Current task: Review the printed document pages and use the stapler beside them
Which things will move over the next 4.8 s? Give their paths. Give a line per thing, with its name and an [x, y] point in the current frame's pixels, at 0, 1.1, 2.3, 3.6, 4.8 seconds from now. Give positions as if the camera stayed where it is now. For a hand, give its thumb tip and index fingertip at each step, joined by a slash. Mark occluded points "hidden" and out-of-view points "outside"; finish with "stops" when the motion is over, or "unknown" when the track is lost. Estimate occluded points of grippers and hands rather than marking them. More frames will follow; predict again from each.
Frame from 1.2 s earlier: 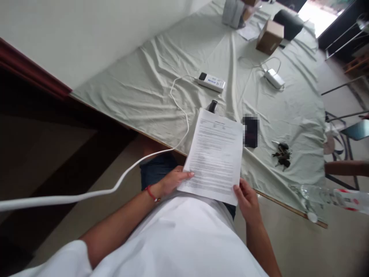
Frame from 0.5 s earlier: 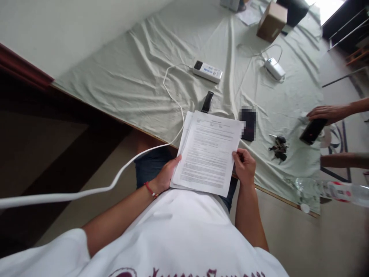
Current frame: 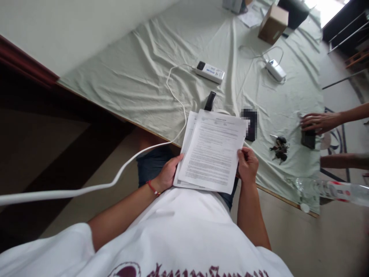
stack of printed pages: [211, 151] [209, 153] [217, 156] [218, 158] [216, 156]
right hand: [239, 151]/[238, 150] [263, 154]/[259, 153] [249, 153]/[249, 152] [246, 160]/[246, 159] [244, 159]/[246, 159]

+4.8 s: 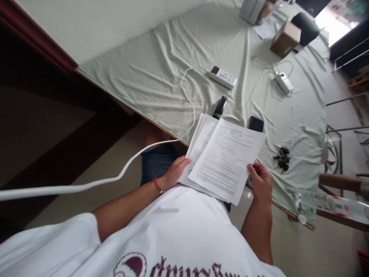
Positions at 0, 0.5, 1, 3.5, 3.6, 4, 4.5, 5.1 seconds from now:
stack of printed pages: [223, 158] [216, 157] [214, 158] [238, 143] [235, 148] [224, 159] [223, 158] [229, 152]
left hand: [196, 159]/[198, 159] [198, 162]/[200, 157] [197, 168]/[199, 167] [220, 153]/[224, 141] [219, 155]/[221, 146] [212, 156]/[214, 155] [209, 156]/[212, 154] [214, 162]/[217, 154]
right hand: [249, 165]/[250, 165] [238, 158]/[238, 159] [243, 173]/[235, 181] [255, 155]/[262, 146] unknown

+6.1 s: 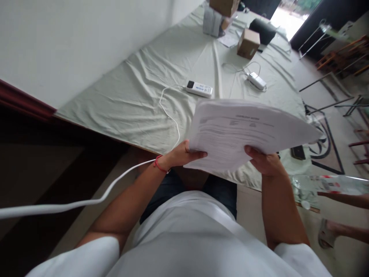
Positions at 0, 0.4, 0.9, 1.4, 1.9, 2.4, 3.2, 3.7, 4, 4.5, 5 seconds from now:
stack of printed pages: [234, 135] [215, 166] [209, 168] [207, 161] [210, 160] [209, 161] [209, 165] [230, 139] [237, 140] [220, 157] [211, 164]
right hand: [243, 150]/[243, 138] [233, 156]/[229, 157] [222, 153]/[223, 156] [221, 148]/[222, 150] [224, 147]/[225, 149] [223, 148]/[224, 149] [222, 157]/[222, 157] [244, 151]/[245, 145] [244, 147]/[249, 139] [236, 157]/[232, 156] unknown

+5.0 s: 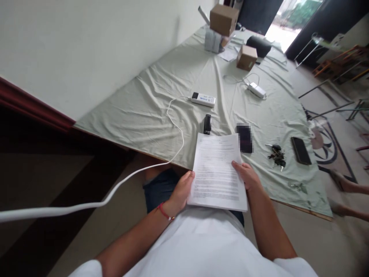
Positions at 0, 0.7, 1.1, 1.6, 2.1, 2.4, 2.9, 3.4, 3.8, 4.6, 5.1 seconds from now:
stack of printed pages: [218, 169] [217, 166] [217, 165] [214, 164] [213, 164] [213, 164] [212, 166] [214, 168] [217, 151] [219, 150] [219, 146]
left hand: [198, 171]/[201, 174] [195, 172]/[199, 178] [195, 171]/[198, 177] [193, 169]/[193, 179] [193, 168]/[195, 175] [195, 169]/[198, 171] [200, 174]/[200, 184] [197, 183]/[199, 191] [197, 162]/[198, 160] [203, 109]/[204, 117] [201, 110]/[202, 118]

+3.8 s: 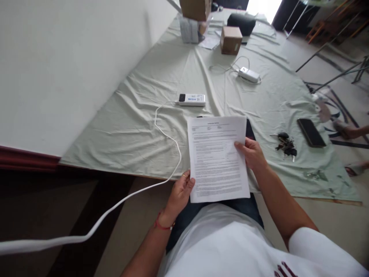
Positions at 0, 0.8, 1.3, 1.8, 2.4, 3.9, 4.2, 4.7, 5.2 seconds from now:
stack of printed pages: [218, 158] [220, 155] [218, 151] [219, 151] [221, 149] [214, 150] [215, 148] [214, 162] [221, 173]
left hand: [197, 178]/[199, 172] [192, 113]/[196, 121] [190, 116]/[194, 124] [205, 130]/[207, 132] [202, 128]/[204, 130] [190, 120]/[191, 122] [189, 120]/[189, 121] [201, 125]/[201, 127] [198, 139]/[199, 143]
right hand: [236, 143]/[233, 140] [236, 141]/[234, 139] [235, 141]/[233, 138] [236, 141]/[234, 137] [235, 142]/[235, 140] [232, 142]/[232, 138] [232, 143]/[232, 138] [234, 142]/[231, 140] [233, 149]/[231, 151]

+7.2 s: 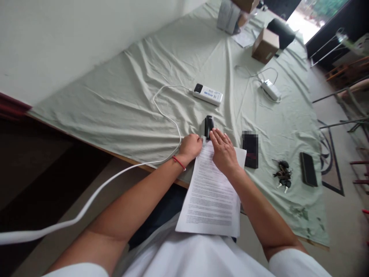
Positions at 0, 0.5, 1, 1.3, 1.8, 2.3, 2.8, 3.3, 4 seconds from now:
stack of printed pages: [212, 187] [211, 191] [216, 174] [216, 169] [217, 163] [217, 162] [218, 162] [222, 161] [219, 164]
left hand: [202, 139]/[201, 145] [201, 145]/[201, 151] [197, 135]/[193, 140] [196, 137]/[196, 139] [202, 144]/[204, 144] [200, 139]/[201, 139] [197, 136]/[200, 133] [196, 134]/[199, 134] [201, 139]/[198, 134]
right hand: [219, 148]/[208, 132] [230, 149]/[228, 136] [243, 160]/[238, 156] [241, 160]/[236, 158] [244, 158]/[241, 156] [245, 158]/[245, 153] [253, 159]/[252, 159] [262, 160]/[263, 160] [254, 158]/[253, 158]

